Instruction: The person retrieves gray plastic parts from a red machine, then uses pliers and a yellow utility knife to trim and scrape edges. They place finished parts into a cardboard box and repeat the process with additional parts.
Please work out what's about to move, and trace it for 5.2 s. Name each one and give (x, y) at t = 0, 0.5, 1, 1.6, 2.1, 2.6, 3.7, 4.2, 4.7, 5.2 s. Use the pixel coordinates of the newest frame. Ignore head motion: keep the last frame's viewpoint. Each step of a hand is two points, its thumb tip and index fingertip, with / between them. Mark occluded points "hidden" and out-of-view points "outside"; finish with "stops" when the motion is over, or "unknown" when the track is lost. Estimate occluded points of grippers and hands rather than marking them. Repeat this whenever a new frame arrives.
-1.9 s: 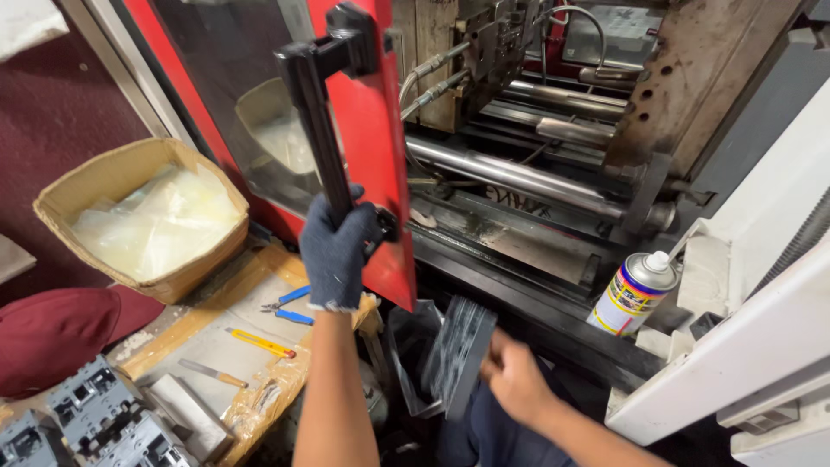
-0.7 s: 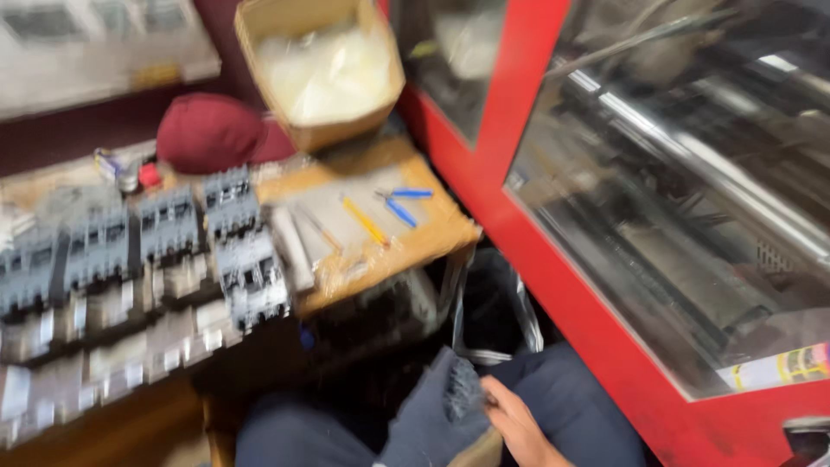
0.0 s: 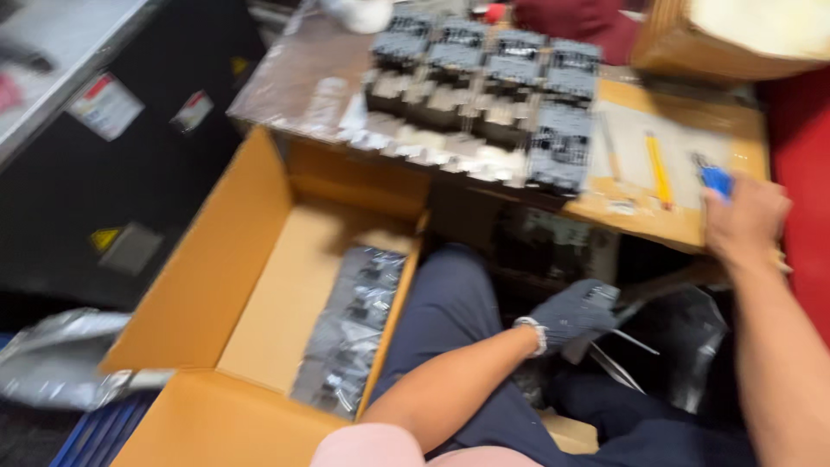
gray molded plastic part: (591, 318) (583, 316) (586, 324) (605, 331) (588, 327) (612, 410) (609, 316) (621, 333) (622, 317) (619, 322)
blue-handled cutting pliers: (713, 179) (629, 363) (623, 375) (620, 386) (624, 382) (657, 362) (630, 384) (630, 394) (660, 383) (712, 337)
left hand: (613, 324)/(607, 287) (584, 296)/(600, 278) (598, 301)/(612, 283) (611, 354)/(626, 304) (581, 285)/(605, 284) (634, 368)/(647, 391) (602, 303)/(623, 315) (624, 358)/(626, 314) (625, 325)/(629, 309) (627, 329)/(625, 322)
right hand: (710, 197)/(735, 190) (628, 395)/(626, 359) (602, 389)/(633, 367) (599, 393)/(621, 372) (610, 392)/(616, 370) (663, 378)/(654, 359) (620, 394)/(646, 369) (626, 397)/(629, 372) (683, 380)/(661, 370) (709, 335)/(720, 322)

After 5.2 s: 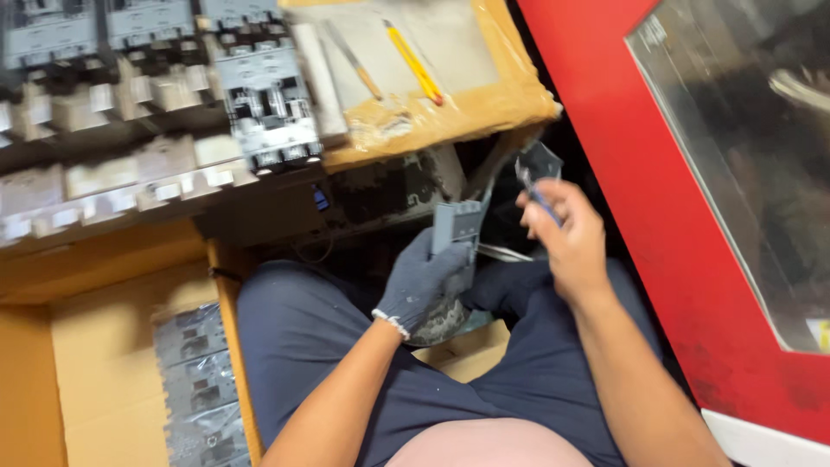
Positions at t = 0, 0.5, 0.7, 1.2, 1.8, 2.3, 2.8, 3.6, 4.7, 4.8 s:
gray molded plastic part: (456, 243) (449, 232) (437, 257) (400, 184) (434, 78) (435, 79) (426, 81) (530, 277) (453, 73) (453, 73)
blue-handled cutting pliers: (539, 200) (468, 50) stops
small flat metal file with tan handle: (353, 61) (353, 61) (354, 60) (511, 159) (471, 156) (454, 144) (449, 119) (572, 193) (471, 142) (463, 137)
left hand: (463, 249)/(464, 236) (456, 257)/(457, 227) (446, 246)/(446, 237) (418, 191)/(414, 162) (451, 95)/(449, 65) (451, 93)/(453, 65) (446, 101)/(449, 70) (542, 298)/(515, 211) (463, 88)/(460, 50) (462, 89)/(459, 47)
right hand: (528, 212)/(533, 191) (399, 77)/(402, 63) (369, 79)/(373, 61) (512, 177)/(499, 171) (468, 170)/(456, 185) (450, 152)/(448, 169) (436, 131)/(437, 147) (560, 204)/(550, 217) (477, 161)/(468, 181) (467, 151)/(459, 170)

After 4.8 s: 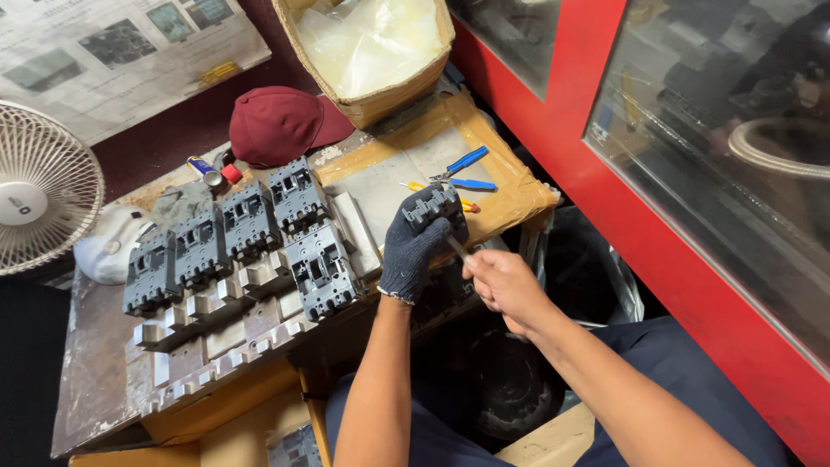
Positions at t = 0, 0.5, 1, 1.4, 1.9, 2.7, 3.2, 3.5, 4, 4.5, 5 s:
gray molded plastic part: (436, 213) (430, 205) (433, 215) (442, 263) (453, 362) (428, 354) (449, 348) (482, 370) (505, 380) (469, 376) (475, 377)
small flat metal file with tan handle: (463, 253) (452, 238) (505, 299) (544, 344) (556, 347) (398, 223) stops
yellow utility knife: (456, 202) (456, 202) (456, 202) (456, 202) (456, 202) (408, 211) (449, 204) (544, 343) (552, 375) (541, 396) (516, 405)
left hand: (445, 223)/(437, 192) (443, 219)/(434, 190) (448, 228)/(430, 188) (435, 257)/(421, 224) (438, 371)/(430, 334) (413, 344)/(416, 321) (426, 331)/(439, 315) (450, 336)/(485, 339) (452, 346)/(476, 339) (440, 370)/(457, 324) (447, 369)/(466, 322)
right hand: (473, 261)/(471, 278) (454, 245)/(460, 258) (452, 242)/(457, 254) (554, 351)/(554, 366) (564, 368)/(559, 374) (411, 213)/(409, 201) (447, 224)/(440, 212) (522, 336)/(516, 332) (525, 404)/(529, 381) (531, 408)/(524, 390) (520, 423)/(539, 427)

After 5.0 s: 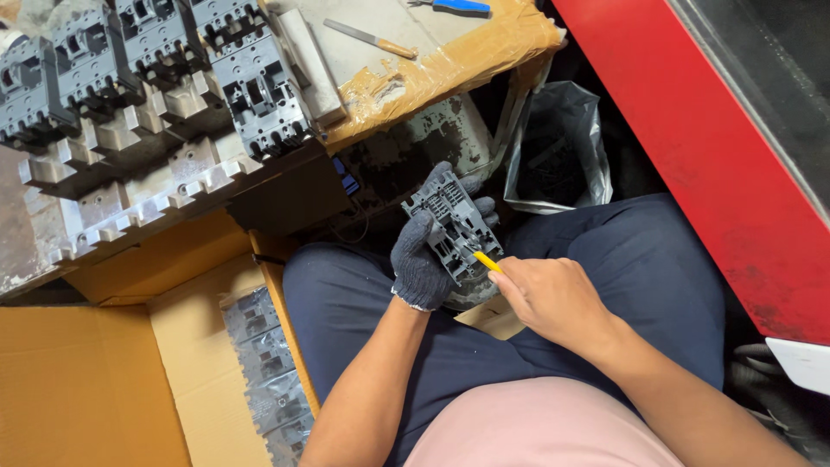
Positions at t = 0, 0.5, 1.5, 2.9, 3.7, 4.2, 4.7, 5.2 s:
gray molded plastic part: (453, 227) (463, 225) (445, 227) (443, 227) (431, 213) (426, 213) stops
yellow utility knife: (488, 262) (483, 251) (472, 274) (466, 271) (473, 278) (468, 281) (461, 270) (458, 274)
left hand: (424, 215)/(449, 168) (442, 224)/(453, 175) (403, 198)/(436, 174) (401, 199)/(430, 179) (388, 194)/(421, 175) (398, 199)/(422, 173) (396, 202)/(413, 176) (397, 200)/(415, 174)
right hand: (493, 277)/(511, 282) (487, 263)/(507, 271) (475, 279)/(473, 276) (469, 276)/(469, 274) (465, 282)/(468, 279) (462, 287)/(463, 276) stops

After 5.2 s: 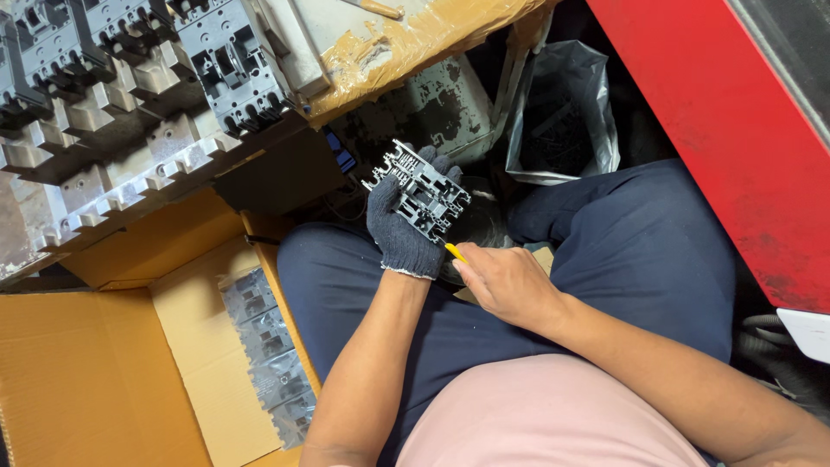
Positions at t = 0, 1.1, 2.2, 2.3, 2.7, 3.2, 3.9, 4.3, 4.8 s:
gray molded plastic part: (419, 191) (423, 196) (436, 199) (439, 201) (453, 209) (460, 211) (439, 209) (435, 206) (432, 205)
yellow utility knife: (458, 254) (485, 216) (506, 218) (511, 216) (524, 217) (524, 201) (459, 294) (471, 258) (455, 307)
left hand: (390, 178)/(409, 149) (380, 177)/(411, 154) (404, 191)/(426, 142) (410, 197)/(428, 140) (375, 189)/(452, 154) (420, 190)/(460, 158) (405, 181)/(427, 153) (399, 180)/(424, 152) (399, 181)/(419, 150)
right hand: (457, 267)/(463, 257) (490, 229)/(490, 205) (487, 229)/(483, 223) (494, 225)/(489, 221) (495, 239)/(491, 205) (533, 198)/(516, 209) (465, 298)/(481, 307) (478, 257)/(472, 255) (460, 310)/(466, 310)

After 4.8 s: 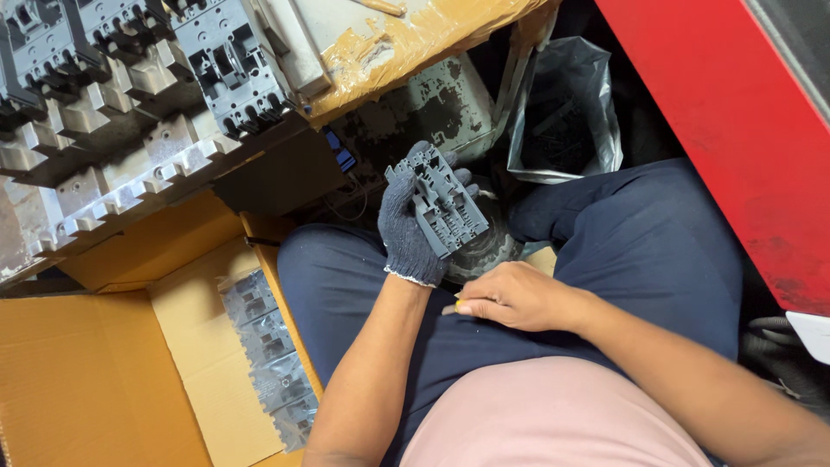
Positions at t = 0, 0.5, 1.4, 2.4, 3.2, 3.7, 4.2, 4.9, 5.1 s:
gray molded plastic part: (438, 201) (435, 200) (434, 198) (434, 203) (451, 207) (454, 202) (457, 212) (513, 207) (526, 231)
yellow utility knife: (460, 305) (504, 228) (509, 223) (488, 239) (501, 239) (477, 217) (483, 237) (587, 203) (578, 191)
left hand: (406, 176)/(425, 144) (396, 174)/(423, 145) (399, 179)/(414, 142) (404, 184)/(412, 145) (402, 192)/(435, 133) (426, 205)/(443, 141) (418, 201)/(447, 143) (506, 214)/(457, 163) (539, 275)/(508, 185)
right hand: (466, 308)/(471, 308) (507, 240)/(494, 216) (516, 225)/(499, 226) (490, 245)/(482, 230) (507, 256)/(502, 243) (477, 232)/(500, 240) (488, 253)/(506, 250) (543, 203)/(555, 187) (540, 203)/(542, 212)

